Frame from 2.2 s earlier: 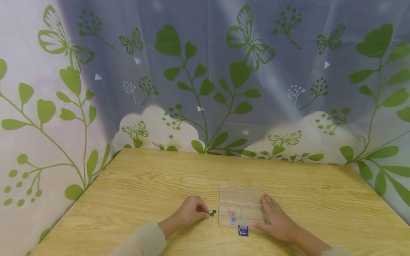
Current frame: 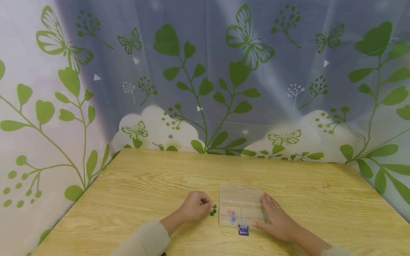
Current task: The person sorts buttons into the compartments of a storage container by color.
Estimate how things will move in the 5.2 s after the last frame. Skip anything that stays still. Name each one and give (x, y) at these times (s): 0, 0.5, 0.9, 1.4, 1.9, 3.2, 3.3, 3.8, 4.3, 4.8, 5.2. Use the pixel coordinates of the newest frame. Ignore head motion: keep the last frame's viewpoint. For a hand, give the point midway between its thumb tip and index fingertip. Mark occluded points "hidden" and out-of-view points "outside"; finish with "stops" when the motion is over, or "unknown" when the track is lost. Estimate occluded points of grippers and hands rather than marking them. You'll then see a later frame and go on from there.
green button: (215, 207) (221, 205) (225, 205) (229, 204) (238, 205) (248, 211) (248, 211) (244, 213) stops
left hand: (212, 202) (218, 200) (222, 200) (227, 200) (235, 200) (246, 206) (246, 206) (241, 202) (233, 200) (226, 198) (220, 199)

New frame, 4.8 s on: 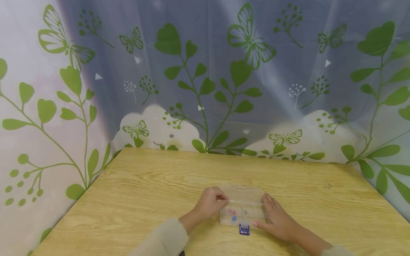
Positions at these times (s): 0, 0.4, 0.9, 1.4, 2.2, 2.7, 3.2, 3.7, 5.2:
green button: (213, 213) (213, 213) (213, 213) (213, 213) (213, 212) (213, 211) (213, 209) (214, 207) (223, 199)
left hand: (227, 198) (221, 199) (215, 202) (213, 209) (213, 210) (212, 210) (212, 208) (211, 207) (220, 198)

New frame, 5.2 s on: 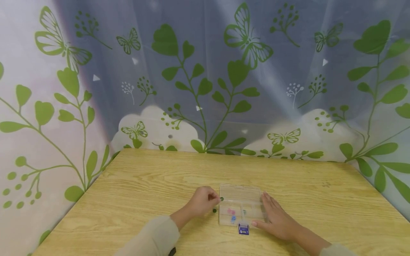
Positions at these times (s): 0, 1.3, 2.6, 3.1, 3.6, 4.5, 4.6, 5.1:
green button: (222, 199) (245, 202) (250, 214) stops
left hand: (219, 198) (241, 201) (244, 203) (237, 200) (225, 195) (215, 203) (215, 204) (214, 207)

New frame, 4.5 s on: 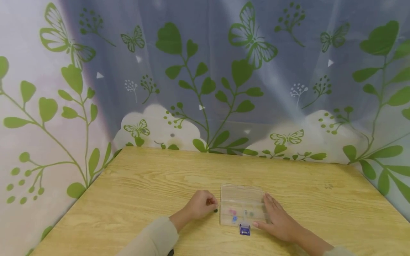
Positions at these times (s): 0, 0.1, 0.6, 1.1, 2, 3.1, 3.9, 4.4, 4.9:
green button: (216, 210) (216, 210) (216, 210) (216, 210) (217, 207) (224, 198) (241, 200) (248, 203) (250, 206)
left hand: (217, 203) (216, 204) (216, 206) (215, 207) (215, 203) (221, 195) (238, 197) (244, 200) (246, 202)

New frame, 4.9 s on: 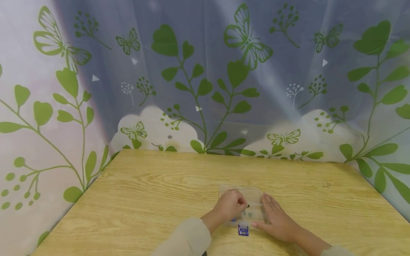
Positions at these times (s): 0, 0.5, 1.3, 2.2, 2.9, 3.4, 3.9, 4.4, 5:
green button: (248, 206) (248, 215) stops
left hand: (244, 203) (243, 201) (233, 199) (228, 200) unknown

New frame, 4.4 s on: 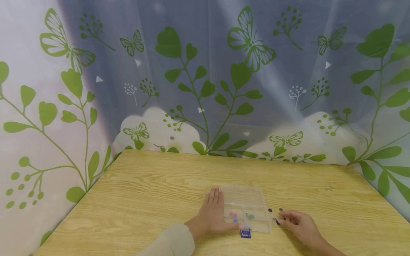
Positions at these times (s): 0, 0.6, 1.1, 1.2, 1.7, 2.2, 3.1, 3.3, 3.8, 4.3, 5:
black button: (278, 223) (278, 221) (279, 220) (278, 220) (279, 219) (278, 216) (270, 210) (267, 210) (262, 210) (261, 211) (260, 218)
right hand: (275, 213) (275, 217) (276, 217) (277, 217) (278, 215) (277, 212) (269, 206) (266, 205) (262, 206) (261, 207) (264, 202)

